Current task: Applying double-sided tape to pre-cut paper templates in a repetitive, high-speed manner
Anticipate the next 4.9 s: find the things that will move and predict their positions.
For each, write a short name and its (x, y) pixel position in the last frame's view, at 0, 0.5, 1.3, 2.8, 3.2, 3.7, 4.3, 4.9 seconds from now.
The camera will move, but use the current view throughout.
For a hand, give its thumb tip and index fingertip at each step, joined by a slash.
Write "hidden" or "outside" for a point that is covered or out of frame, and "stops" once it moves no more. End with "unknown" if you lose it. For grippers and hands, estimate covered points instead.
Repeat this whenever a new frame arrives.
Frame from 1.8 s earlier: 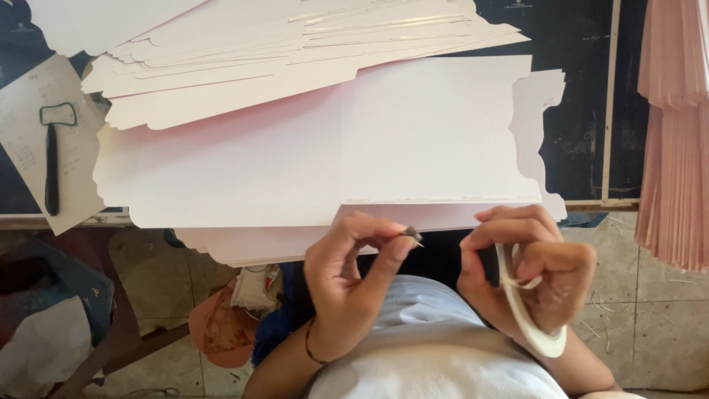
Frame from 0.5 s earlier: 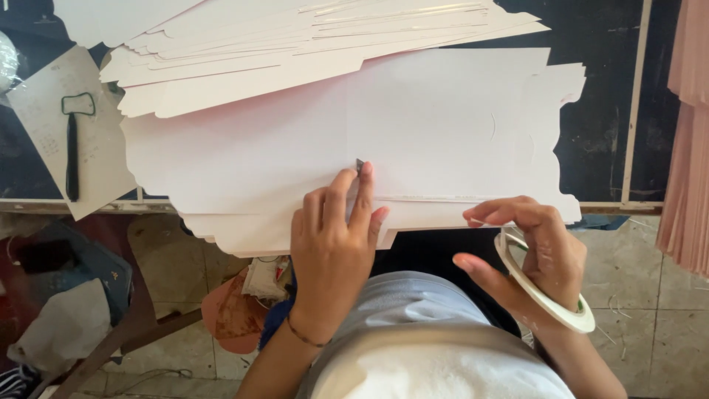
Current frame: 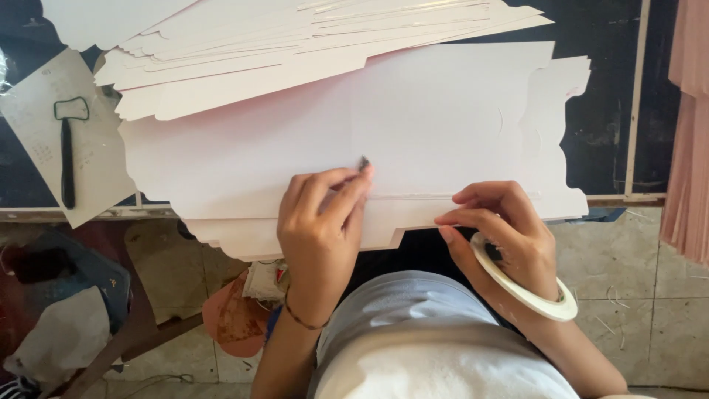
roll of double-sided tape: (524, 283) (520, 280) (491, 279) (705, 259) (645, 239) (648, 278) (485, 271) (691, 269)
small metal cutting blade: (363, 163) (375, 176) (368, 154) (418, 129) (503, 162) (534, 158) (384, 155) (389, 159)
pale pink paper template: (338, 135) (334, 135) (334, 135) (334, 117) (327, 87) stops
pale pink paper template: (266, 235) (266, 235) (266, 235) (315, 211) (337, 168) (324, 169) (311, 156) (311, 156)
left hand: (367, 180)/(368, 172) (364, 186)/(364, 171) (386, 208)/(363, 149) (371, 163)/(428, 127) (471, 203)/(512, 167) (490, 189)/(544, 161) (389, 216)/(382, 148) (393, 217)/(394, 152)
right hand: (448, 225)/(442, 222) (444, 223)/(442, 217) (409, 229)/(418, 227) (592, 195)/(620, 188) (565, 180)/(573, 180) (575, 211)/(589, 202) (408, 219)/(412, 223) (588, 208)/(613, 203)

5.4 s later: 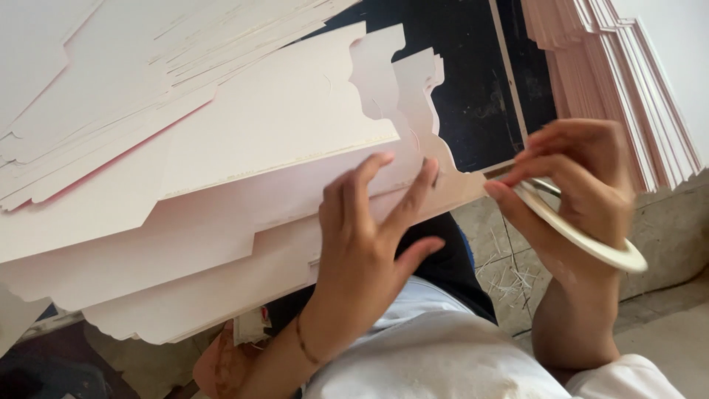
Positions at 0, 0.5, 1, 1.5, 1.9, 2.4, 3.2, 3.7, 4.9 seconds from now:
roll of double-sided tape: (578, 229) (518, 210) (511, 262) (393, 276) (512, 244) (562, 213) (530, 205) (508, 218) (449, 276)
small metal cutting blade: (435, 177) (367, 169) (383, 162) (258, 201) (262, 197) (383, 156) (274, 149) (349, 176) (290, 177)
pale pink paper template: (227, 219) (182, 205) (151, 196) (151, 196) (151, 196) (151, 196) hidden hidden hidden
pale pink paper template: (255, 279) (221, 233) (222, 216) (216, 204) (216, 204) (216, 204) (199, 179) (178, 162) (178, 162)
pale pink paper template: hidden (218, 291) (218, 291) (218, 291) (218, 291) (246, 278) (257, 212) (226, 202) (226, 187)
left hand: (441, 241)/(433, 167) (360, 211)/(376, 173) (354, 191)/(389, 158) (299, 253)/(248, 197) (305, 251)/(256, 194) (396, 221)/(379, 150) (231, 172)/(273, 151) (344, 214)/(361, 179) (291, 220)/(278, 168)
right hand: (484, 182)/(506, 179) (438, 173)/(446, 169) (434, 216)/(439, 200) (314, 251)/(317, 254) (421, 216)/(438, 205) (472, 183)/(490, 179) (450, 180)/(461, 169) (428, 180)/(430, 175) (359, 242)/(365, 234)

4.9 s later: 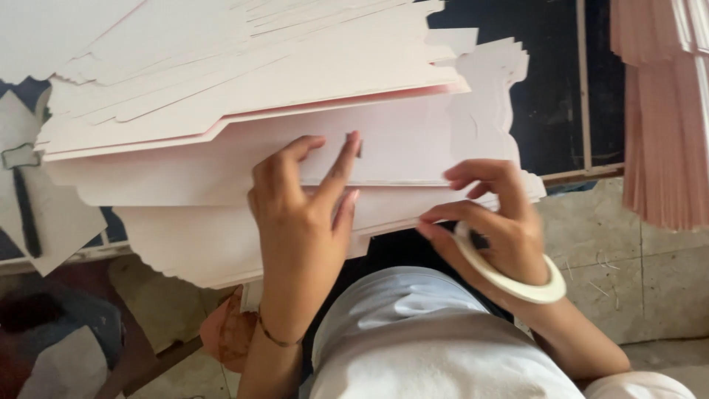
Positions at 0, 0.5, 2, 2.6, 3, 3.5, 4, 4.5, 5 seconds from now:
roll of double-sided tape: (510, 269) (451, 272) (670, 236) (578, 216) (574, 216) (576, 219) (559, 265) (447, 263) (593, 238)
small metal cutting blade: (360, 149) (333, 162) (412, 149) (437, 154) (427, 140) (470, 154) (477, 149) (319, 158) (328, 160)
pale pink paper template: (294, 150) (279, 156) (275, 161) (262, 115) stops
pale pink paper template: (244, 238) (244, 238) (301, 233) (287, 168) (284, 165) (282, 166) (283, 166) (278, 151) (278, 151)
left hand: (349, 192)/(355, 136) (360, 221)/(330, 156) (363, 192)/(424, 146) (423, 190)/(445, 157) (402, 177)/(437, 132) (442, 191)/(484, 155) (450, 178)/(487, 149) (343, 218)/(316, 152) (354, 226)/(326, 155)
right hand: (419, 223)/(427, 215) (368, 223)/(380, 223) (566, 178)/(593, 172) (500, 163)/(514, 144) (503, 162)/(508, 160) (504, 161)/(516, 154) (487, 218)/(495, 199) (364, 234)/(362, 230) (498, 199)/(520, 187)

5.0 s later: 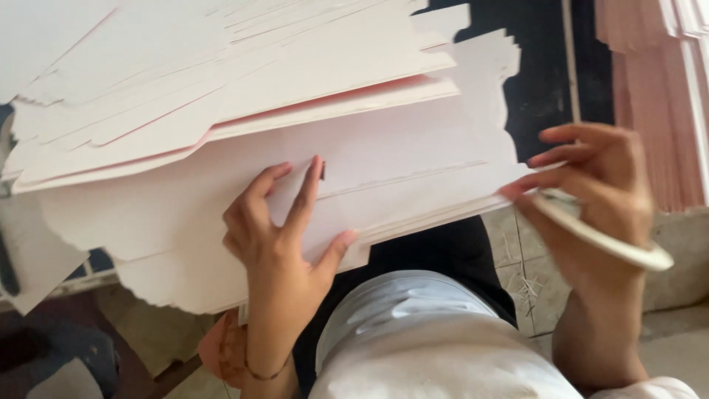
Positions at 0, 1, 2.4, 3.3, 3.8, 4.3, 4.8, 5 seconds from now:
roll of double-sided tape: (600, 233) (597, 209) (572, 245) (498, 271) (635, 217) (624, 201) (592, 211) (579, 221)
small metal cutting blade: (322, 170) (313, 115) (478, 148) (328, 172) (404, 141) (449, 133) (372, 129) (443, 171)
pale pink paper template: (271, 164) (251, 147) (257, 114) (257, 114) (257, 114) (257, 114) hidden hidden
pale pink paper template: (222, 272) (292, 199) (273, 180) (276, 172) (276, 172) (276, 172) (240, 144) (258, 122)
pale pink paper template: hidden (251, 272) (251, 272) (251, 272) (251, 272) (292, 260) (258, 210) (274, 188)
left hand: (354, 235)/(321, 166) (262, 164)/(310, 109) (464, 180)/(489, 147) (355, 239)/(326, 167) (415, 216)/(403, 134) (460, 198)/(450, 125) (350, 154)/(382, 123) (425, 205)/(454, 175)
right hand: (501, 198)/(522, 184) (503, 159)/(521, 156) (503, 186)/(509, 194) (410, 231)/(416, 223) (536, 174)/(557, 173) (529, 163)/(552, 166) (500, 169)/(508, 169) (496, 174)/(501, 173)

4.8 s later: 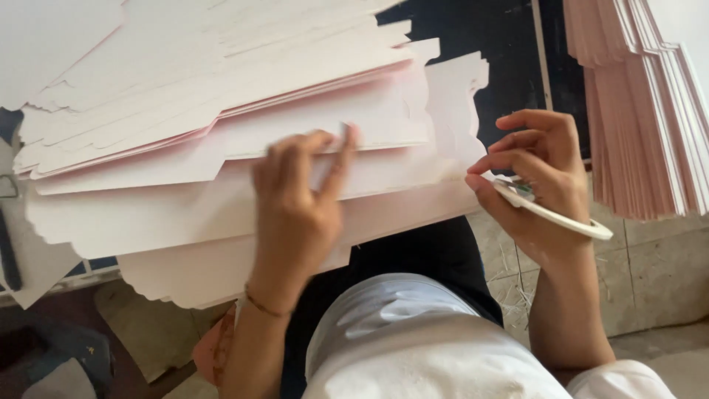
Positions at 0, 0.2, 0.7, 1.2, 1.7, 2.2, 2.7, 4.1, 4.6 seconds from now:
roll of double-sided tape: (552, 211) (542, 221) (516, 255) (427, 270) (612, 226) (609, 226) (563, 211) (430, 272) (601, 230)
small metal cutting blade: (347, 133) (416, 174) (410, 156) (315, 180) (323, 177) (459, 162) (353, 152) (317, 181) (322, 183)
pale pink paper template: (227, 146) (245, 127) (245, 127) (245, 127) (245, 127) (245, 127) (245, 127) hidden hidden
pale pink paper template: (238, 205) (254, 185) (248, 187) (262, 173) (262, 173) (266, 187) (243, 147) (247, 130) (247, 130)
pale pink paper template: (227, 269) (227, 269) (227, 269) (227, 269) (227, 269) (277, 259) (244, 210) (252, 129) (252, 129)
left hand: (328, 157)/(355, 128) (400, 206)/(427, 177) (362, 192)/(414, 152) (341, 236)/(310, 174) (336, 238)/(322, 175) (463, 233)/(461, 149) (316, 176)/(353, 144) (343, 232)/(312, 174) (346, 237)/(322, 180)
right hand: (469, 172)/(476, 172) (466, 177)/(471, 177) (445, 214)/(451, 197) (349, 240)/(352, 236) (519, 189)/(540, 185) (518, 181)/(542, 186) (488, 170)/(498, 173) (354, 244)/(357, 235) (509, 193)/(531, 189)

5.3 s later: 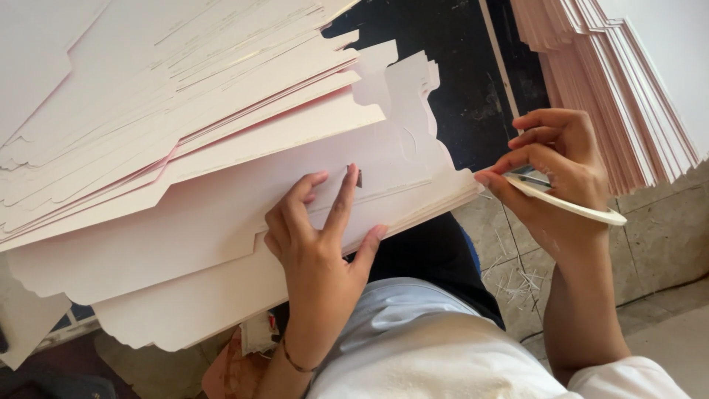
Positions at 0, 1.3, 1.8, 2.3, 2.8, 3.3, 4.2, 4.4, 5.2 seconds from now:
roll of double-sided tape: (565, 201) (507, 211) (473, 260) (398, 280) (575, 209) (564, 205) (524, 205) (519, 227) (389, 276)
small metal cutting blade: (358, 177) (398, 176) (339, 169) (266, 200) (268, 198) (392, 158) (415, 167) (428, 154) (264, 206)
pale pink paper template: (244, 286) (214, 221) (209, 225) (212, 201) stops
pale pink paper template: hidden (209, 304) (209, 304) (209, 304) (209, 304) (246, 283) (232, 225) (233, 223) (224, 203)
left hand: (380, 225)/(355, 172) (386, 213)/(407, 179) (305, 219)/(329, 163) (317, 251)/(256, 197) (312, 257)/(264, 197) (432, 231)/(385, 152) (399, 204)/(422, 168) (409, 186)/(437, 153) (309, 253)/(258, 200)
right hand: (474, 176)/(494, 169) (438, 171)/(444, 170) (392, 235)/(391, 221) (320, 271)/(320, 255) (486, 190)/(501, 183) (480, 182)/(496, 178) (451, 169)/(457, 171) (451, 183)/(457, 186) (315, 263)/(318, 256)

